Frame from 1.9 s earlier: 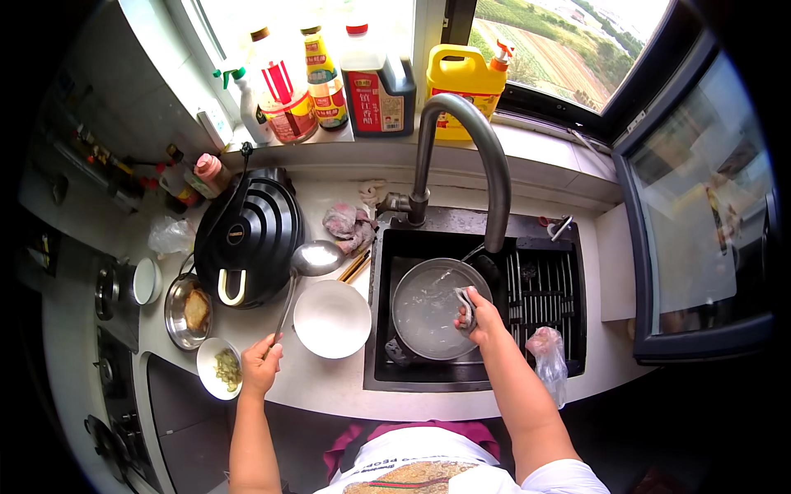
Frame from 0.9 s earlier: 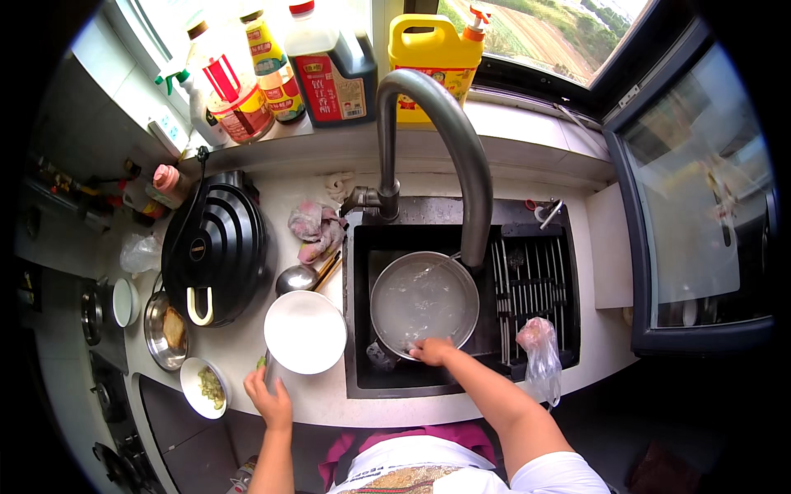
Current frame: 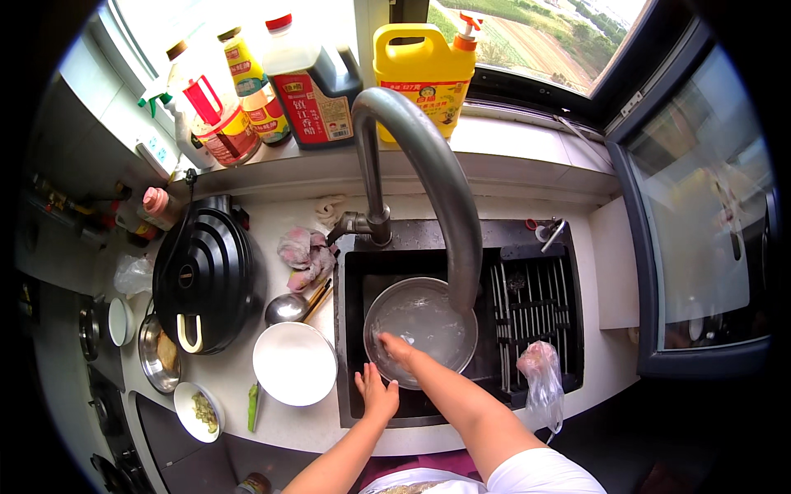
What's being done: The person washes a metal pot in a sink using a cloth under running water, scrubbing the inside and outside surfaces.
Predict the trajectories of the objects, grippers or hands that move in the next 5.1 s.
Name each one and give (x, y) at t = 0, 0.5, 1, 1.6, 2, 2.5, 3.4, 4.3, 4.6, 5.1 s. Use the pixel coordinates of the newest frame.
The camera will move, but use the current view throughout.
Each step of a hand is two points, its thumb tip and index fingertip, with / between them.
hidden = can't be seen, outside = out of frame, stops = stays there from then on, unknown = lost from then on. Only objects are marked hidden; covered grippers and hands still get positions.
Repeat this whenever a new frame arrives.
small grey dishcloth: (382, 343) (452, 288) (380, 343) (395, 293) (435, 363) (403, 288) (385, 330) (382, 286) (408, 274) (421, 282)
left hand: (396, 383)/(370, 364) (399, 390)/(375, 359) (395, 389)/(373, 357) (401, 395)/(377, 358) (403, 396)/(377, 360) stops
right hand: (377, 334)/(372, 343) (455, 323)/(457, 310) (382, 358)/(374, 340) (390, 294)/(394, 286) (426, 364)/(435, 356) (418, 310)/(402, 297) (384, 331)/(382, 326) (390, 294)/(396, 279) (403, 289)/(415, 271) (412, 285)/(431, 271)

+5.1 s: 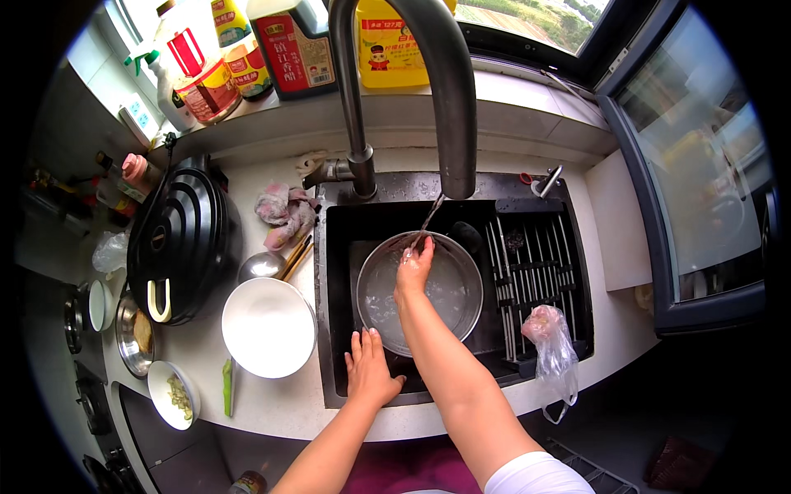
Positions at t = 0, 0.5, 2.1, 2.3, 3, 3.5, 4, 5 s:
small grey dishcloth: (412, 247) (389, 331) (368, 255) (364, 322) (430, 357) (453, 271) (377, 294) (424, 254)
right hand: (402, 250)/(423, 235) (393, 337)/(388, 330) (361, 264)/(362, 257) (368, 335)/(363, 326) (438, 360)/(429, 359) (457, 306)/(458, 297) (373, 305)/(366, 292) (437, 281)/(435, 268)

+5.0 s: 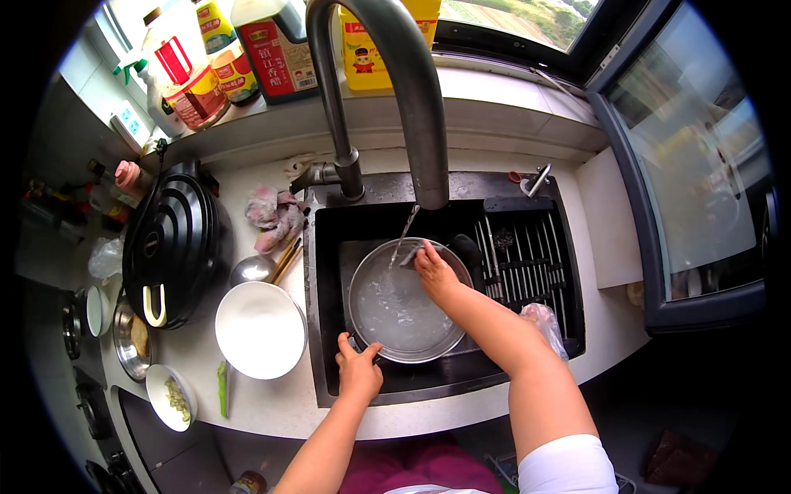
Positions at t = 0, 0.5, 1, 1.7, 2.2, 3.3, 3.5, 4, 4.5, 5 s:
small grey dishcloth: (413, 254) (460, 284) (371, 291) (361, 312) (443, 272) (420, 335) (385, 336) (429, 294) (392, 319) (419, 337)
right hand: (426, 280)/(424, 268) (452, 320)/(456, 310) (365, 299)/(362, 288) (365, 299)/(357, 295) (443, 305)/(445, 297) (428, 341)/(422, 340) (393, 343)/(389, 342) (431, 308)/(429, 305) (399, 330)/(393, 322) (423, 343)/(418, 338)

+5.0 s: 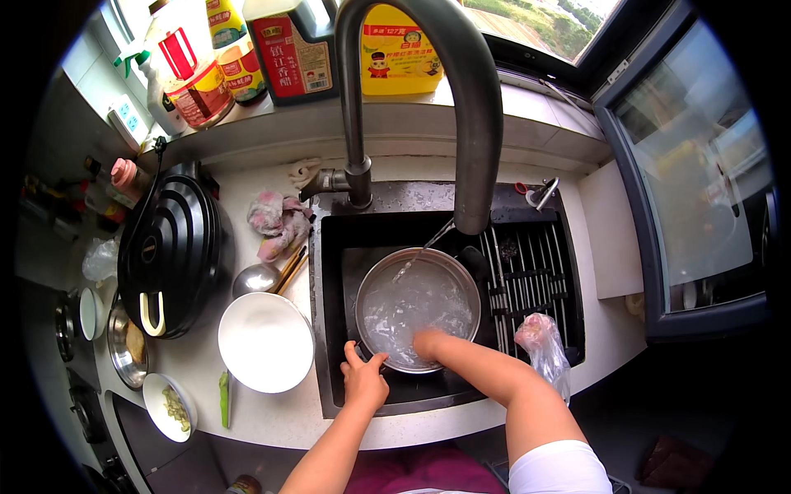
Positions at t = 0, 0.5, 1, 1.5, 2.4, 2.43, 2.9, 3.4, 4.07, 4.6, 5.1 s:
small grey dishcloth: (419, 345) (427, 294) (385, 338) (445, 275) (399, 274) (392, 277) (410, 353) (398, 278) (451, 303) (383, 275) (458, 289)
left hand: (378, 380)/(386, 359) (377, 381)/(384, 359) (380, 381)/(387, 359) (376, 380)/(383, 359) (378, 380)/(364, 335) (378, 380)/(363, 334) (377, 379)/(355, 332) (379, 381)/(360, 334) (378, 376)/(361, 333) (377, 376)/(361, 333) (380, 363)/(340, 332)
right hand: (423, 351)/(419, 346) (417, 307)/(417, 304) (392, 346)/(384, 342) (453, 313)/(450, 298) (393, 268)/(404, 256) (387, 272)/(397, 261) (403, 359)/(413, 350) (404, 307)/(401, 297) (441, 323)/(444, 314) (395, 255)/(381, 262) (458, 272)/(462, 276)

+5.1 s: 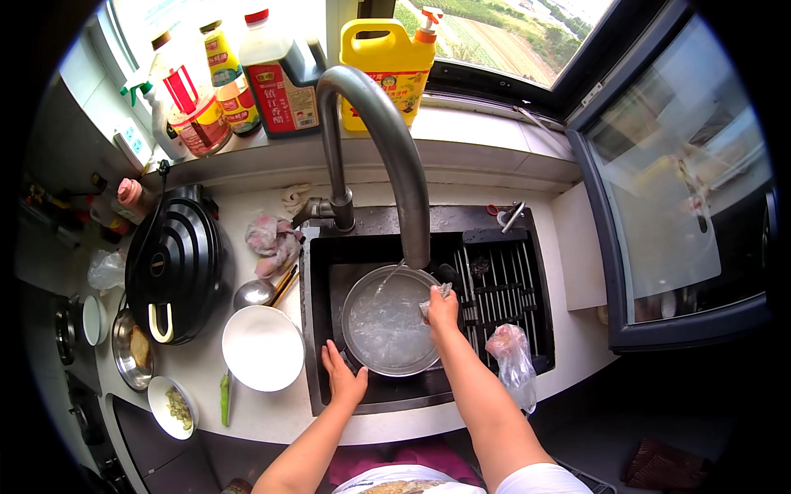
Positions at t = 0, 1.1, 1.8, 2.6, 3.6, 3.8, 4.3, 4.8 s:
steel pot with black handles: (397, 320) (393, 322) (418, 328) (454, 342) (397, 344) stops
small grey dishcloth: (434, 301) (439, 282) (460, 269) (468, 259) (462, 294) (457, 290) (378, 355) (364, 361)
left hand: (363, 368)/(326, 340) (333, 358)/(344, 362) (353, 359)/(361, 365) (401, 373)/(403, 380) (357, 403)/(353, 397) (361, 403)/(359, 397) (360, 404)/(354, 401) (358, 408)/(349, 404)
right hand: (433, 286)/(438, 290) (441, 266)/(437, 270) (464, 247)/(457, 253) (478, 225)/(464, 233) (463, 269)/(455, 275) (458, 262)/(450, 268) (378, 345)/(378, 325) (351, 319)/(351, 309)

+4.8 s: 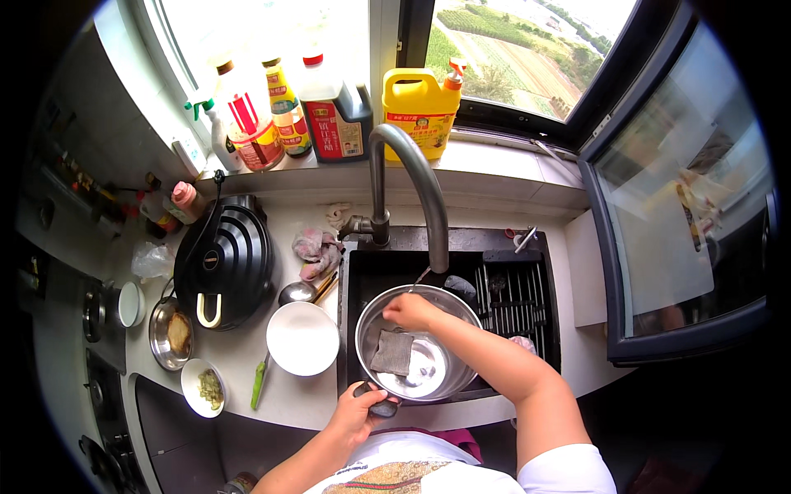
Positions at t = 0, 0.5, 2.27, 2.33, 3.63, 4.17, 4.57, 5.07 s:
steel pot with black handles: (419, 343) (404, 339) (427, 316) (427, 316) (433, 309) (445, 313) (449, 323) (437, 318)
small grey dishcloth: (393, 353) (410, 342) (402, 327) (407, 327) (387, 324) (402, 279) (448, 267) (416, 362)
left hand: (384, 393)/(376, 390) (380, 394)/(371, 391) (392, 373)/(383, 362) (392, 373)/(383, 362) (392, 368)/(384, 358) (398, 367)/(391, 359) (404, 372)/(396, 365) (390, 363)/(384, 354)
right hand: (385, 320)/(385, 312) (422, 359)/(415, 351) (418, 331)/(417, 329) (423, 324)/(423, 323) (378, 309)/(379, 304) (396, 276)/(406, 275) (430, 263)/(442, 274) (419, 367)/(415, 364)

